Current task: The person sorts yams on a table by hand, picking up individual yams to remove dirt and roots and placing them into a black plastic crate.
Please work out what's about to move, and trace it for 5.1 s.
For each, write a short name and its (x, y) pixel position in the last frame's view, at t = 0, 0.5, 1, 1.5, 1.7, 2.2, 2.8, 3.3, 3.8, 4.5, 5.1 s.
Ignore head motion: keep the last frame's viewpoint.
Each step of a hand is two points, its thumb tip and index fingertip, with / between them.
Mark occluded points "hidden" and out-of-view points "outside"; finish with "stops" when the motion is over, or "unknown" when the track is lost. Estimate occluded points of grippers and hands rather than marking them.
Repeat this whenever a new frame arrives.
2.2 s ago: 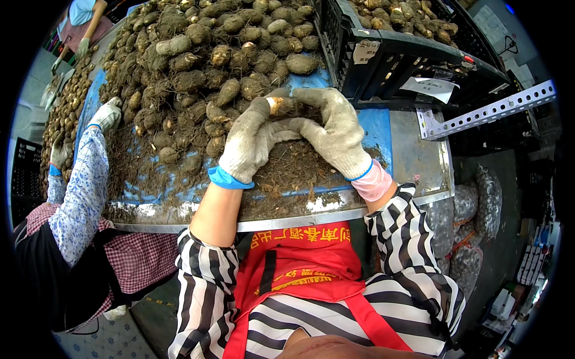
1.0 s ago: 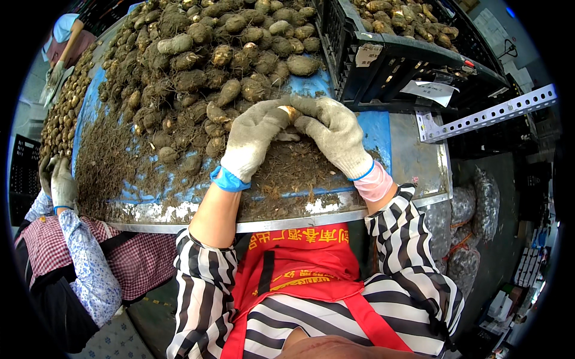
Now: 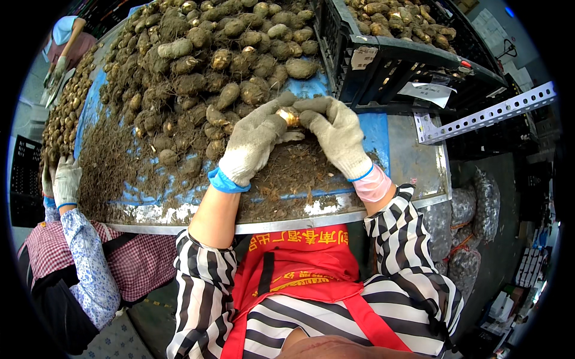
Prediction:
brown yam with a white cut end: (289, 117) (293, 121) (295, 119) (286, 116) (296, 122) (286, 115) (282, 115) (286, 120) (299, 127) (283, 112) (291, 115)
left hand: (281, 118)/(289, 99) (290, 127)/(281, 92) (291, 123)/(280, 90) (282, 128)/(284, 95) (288, 134)/(302, 105) (279, 119)/(277, 94) (274, 116)/(275, 92) (283, 129)/(284, 98) (300, 135)/(302, 107) (274, 116)/(272, 88) (281, 123)/(281, 94)
right hand: (304, 115)/(299, 106) (293, 117)/(293, 105) (316, 111)/(302, 100) (295, 126)/(290, 106) (298, 126)/(294, 108) (301, 122)/(292, 111) (295, 124)/(291, 108) (294, 129)/(294, 110) (309, 122)/(305, 109) (297, 122)/(295, 107) (296, 123)/(295, 106)

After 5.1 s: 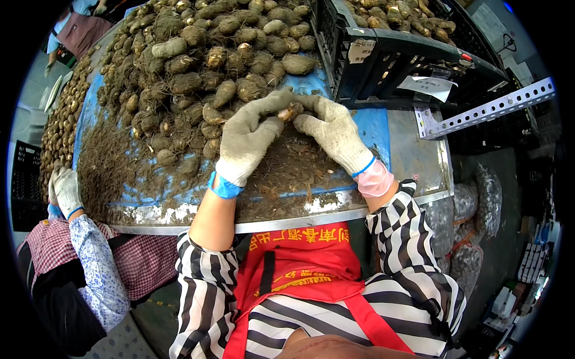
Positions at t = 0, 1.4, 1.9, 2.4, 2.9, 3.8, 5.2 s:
brown yam with a white cut end: (290, 111) (286, 108) (290, 113) (288, 110) (274, 109) (276, 113) (279, 112)
left hand: (280, 120)/(280, 90) (279, 115)/(285, 92) (281, 125)/(285, 96) (279, 117)/(286, 94) (267, 114)/(277, 90) (263, 111)/(272, 87) (275, 133)/(277, 92)
right hand: (296, 120)/(295, 102) (301, 114)/(299, 107) (299, 119)/(295, 110) (306, 109)/(301, 101) (298, 112)/(293, 100) (287, 126)/(287, 104) (287, 129)/(286, 104)

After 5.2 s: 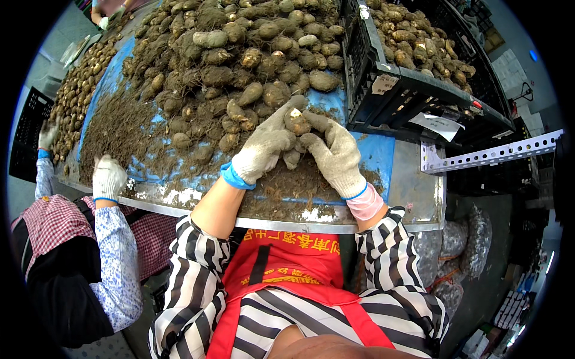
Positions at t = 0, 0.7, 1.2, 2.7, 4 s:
brown yam with a white cut end: (297, 122) (300, 120) (303, 120) (303, 104) (303, 116)
left hand: (290, 141)/(299, 103) (293, 139)/(298, 102) (300, 135)/(304, 106) (293, 115)/(296, 99) (298, 121)/(300, 100)
right hand: (302, 139)/(305, 116) (308, 135)/(308, 113) (308, 133)/(311, 110) (309, 111)/(311, 88) (319, 110)/(318, 105)

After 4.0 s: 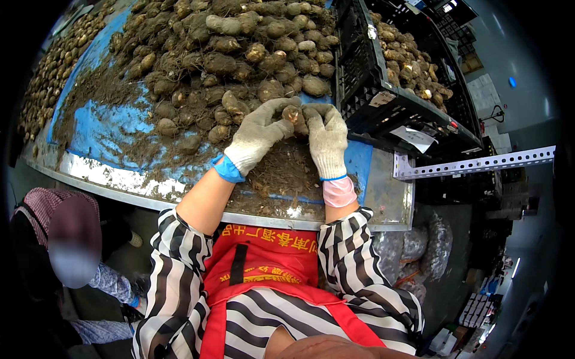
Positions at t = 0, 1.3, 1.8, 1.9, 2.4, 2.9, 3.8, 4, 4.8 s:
brown yam with a white cut end: (295, 117) (294, 116) (293, 122) (299, 126) (302, 140) (293, 114) (284, 110) stops
left hand: (292, 121)/(294, 102) (289, 120)/(292, 104) (280, 121)/(299, 112) (288, 122)/(301, 110) (294, 135)/(294, 106) (284, 123)/(296, 94) (284, 117)/(288, 95) (284, 117)/(287, 100) (282, 111)/(285, 96)
right hand: (309, 114)/(309, 109) (294, 116)/(300, 101) (311, 114)/(305, 107) (318, 114)/(307, 104) (307, 118)/(295, 119) (310, 113)/(303, 108) (299, 116)/(299, 108) (302, 115)/(303, 111) (307, 114)/(307, 105)

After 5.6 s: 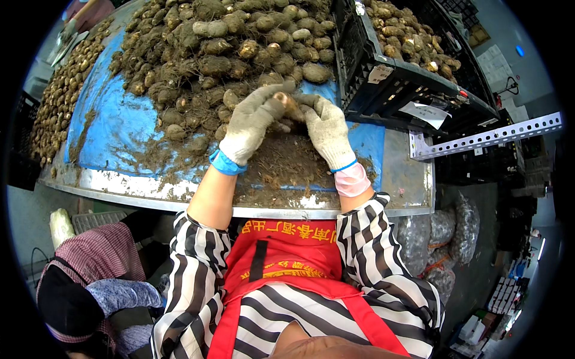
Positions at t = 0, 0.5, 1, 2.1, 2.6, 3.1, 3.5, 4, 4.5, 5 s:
brown yam with a white cut end: (287, 104) (290, 105) (291, 98) (281, 96) (287, 106) (303, 117) (292, 113) (284, 122) (291, 160) hidden
left hand: (284, 102)/(288, 89) (285, 116)/(289, 86) (282, 103)/(283, 82) (258, 93)/(279, 86) (273, 99)/(290, 96) (287, 111)/(299, 107) (277, 101)/(285, 97) (292, 125)/(278, 90) (277, 157)/(286, 136) (124, 55)/(137, 40)
right hand: (301, 111)/(297, 99) (295, 111)/(295, 99) (301, 108)/(301, 98) (305, 106)/(305, 83) (294, 110)/(297, 86) (325, 99)/(318, 96) (294, 109)/(292, 95) (301, 106)/(294, 97) (295, 110)/(295, 99) (287, 114)/(286, 106)

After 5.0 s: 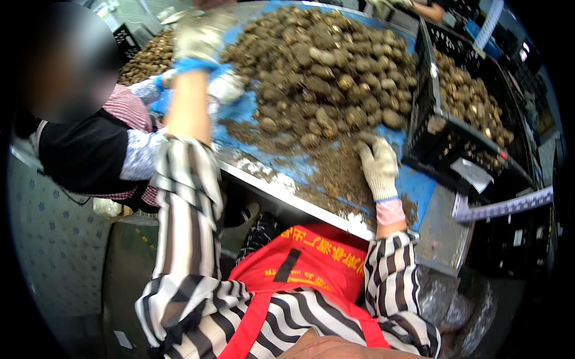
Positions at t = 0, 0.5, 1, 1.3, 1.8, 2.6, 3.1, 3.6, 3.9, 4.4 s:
curved yam with a pointed tip: (325, 122) (327, 126) (339, 127) (372, 128) (372, 135) (380, 140) (373, 128) (379, 135) (375, 128) (378, 142)
left hand: (259, 46)/(270, 40) (313, 121)/(324, 105) (335, 129)/(344, 113) (374, 128)/(372, 117) (369, 140)/(375, 121) (373, 145)/(382, 126) (370, 132)/(378, 119) (374, 137)/(380, 121) (374, 127)/(379, 119) (374, 134)/(376, 125)
right hand: (363, 144)/(364, 138) (364, 145)/(367, 143) (356, 141)/(359, 130) (379, 137)/(379, 124) (380, 135)/(379, 132) (389, 137)/(387, 135) (372, 148)/(371, 147) (381, 143)/(380, 140) (395, 143)/(393, 137) (385, 143)/(383, 140)

